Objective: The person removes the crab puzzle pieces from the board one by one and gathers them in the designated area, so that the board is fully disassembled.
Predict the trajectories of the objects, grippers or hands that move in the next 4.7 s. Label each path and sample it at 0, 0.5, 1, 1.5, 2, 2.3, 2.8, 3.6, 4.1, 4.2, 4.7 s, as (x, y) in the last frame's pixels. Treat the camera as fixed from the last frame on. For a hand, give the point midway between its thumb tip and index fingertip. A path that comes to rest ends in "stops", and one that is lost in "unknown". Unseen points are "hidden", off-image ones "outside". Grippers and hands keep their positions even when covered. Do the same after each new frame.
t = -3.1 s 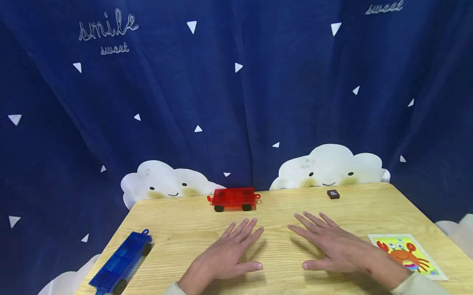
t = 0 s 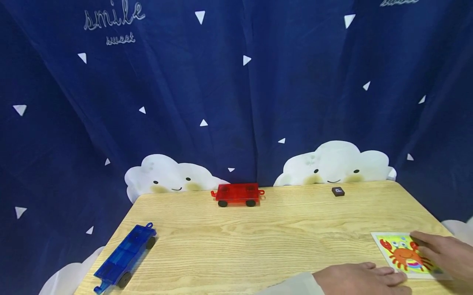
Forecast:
white crab puzzle board: (408, 255) (377, 254) (335, 254) (301, 256) (281, 256) stops
yellow puzzle piece with red claw: (385, 243) (357, 242) (316, 242) (284, 245) (266, 245) stops
yellow puzzle piece with crab eyes: (399, 242) (370, 241) (329, 241) (296, 244) (277, 244) stops
yellow puzzle piece with red claw and bubble: (413, 244) (383, 244) (341, 243) (308, 244) (289, 245) stops
left hand: outside outside outside outside outside outside (271, 294) (298, 279) stops

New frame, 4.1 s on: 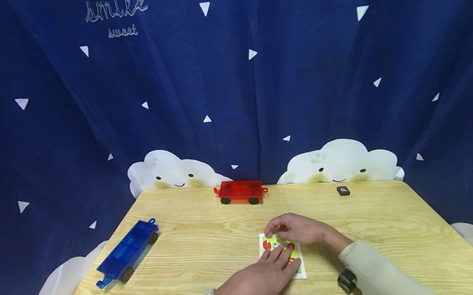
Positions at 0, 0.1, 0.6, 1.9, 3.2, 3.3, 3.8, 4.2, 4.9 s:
yellow puzzle piece with red claw: (268, 243) (268, 243) (267, 243) (268, 243) (301, 230) (306, 231) (314, 237) stops
right hand: (274, 235) (273, 236) (273, 236) (269, 235) (300, 222) (304, 222) (312, 228) (311, 229) (298, 228)

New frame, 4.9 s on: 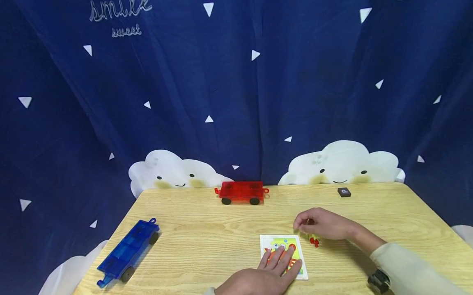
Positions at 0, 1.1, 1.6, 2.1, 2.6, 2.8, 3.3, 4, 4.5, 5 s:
yellow puzzle piece with crab eyes: (280, 243) (280, 243) (279, 243) (279, 242) (280, 242) (279, 242) (280, 241) (287, 232) (319, 232) (341, 237)
right hand: (299, 229) (277, 238) (279, 237) (281, 237) (276, 236) (277, 236) (277, 236) (285, 225) (315, 224) (336, 230)

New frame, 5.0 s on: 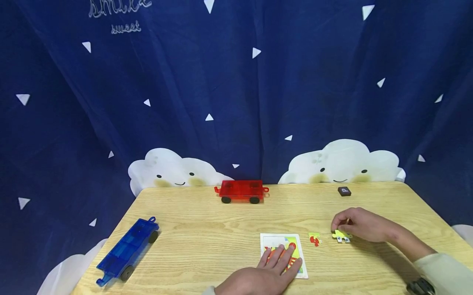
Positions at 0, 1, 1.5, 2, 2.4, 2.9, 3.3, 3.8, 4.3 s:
right hand: (336, 229) (339, 231) (329, 228) (300, 234) (291, 238) (290, 239) (290, 239) (289, 235) (289, 233)

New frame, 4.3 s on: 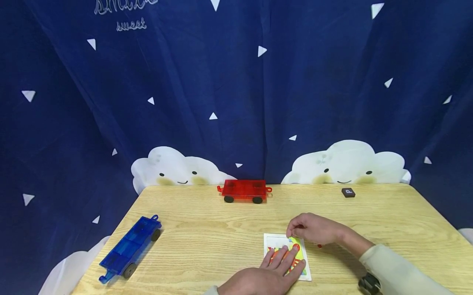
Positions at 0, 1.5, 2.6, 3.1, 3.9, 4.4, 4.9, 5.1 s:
yellow puzzle piece with red claw and bubble: (296, 244) (296, 244) (295, 244) (296, 243) (303, 233) (336, 230) (367, 235) (373, 238)
right hand: (292, 233) (290, 235) (292, 236) (293, 235) (300, 224) (330, 220) (359, 225) (364, 228)

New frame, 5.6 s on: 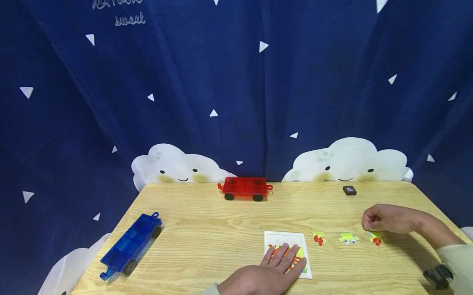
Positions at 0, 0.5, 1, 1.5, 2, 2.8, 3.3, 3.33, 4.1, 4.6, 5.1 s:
right hand: (367, 227) (368, 225) (354, 222) (308, 228) (278, 241) (278, 242) (279, 242) (279, 242) (276, 244) stops

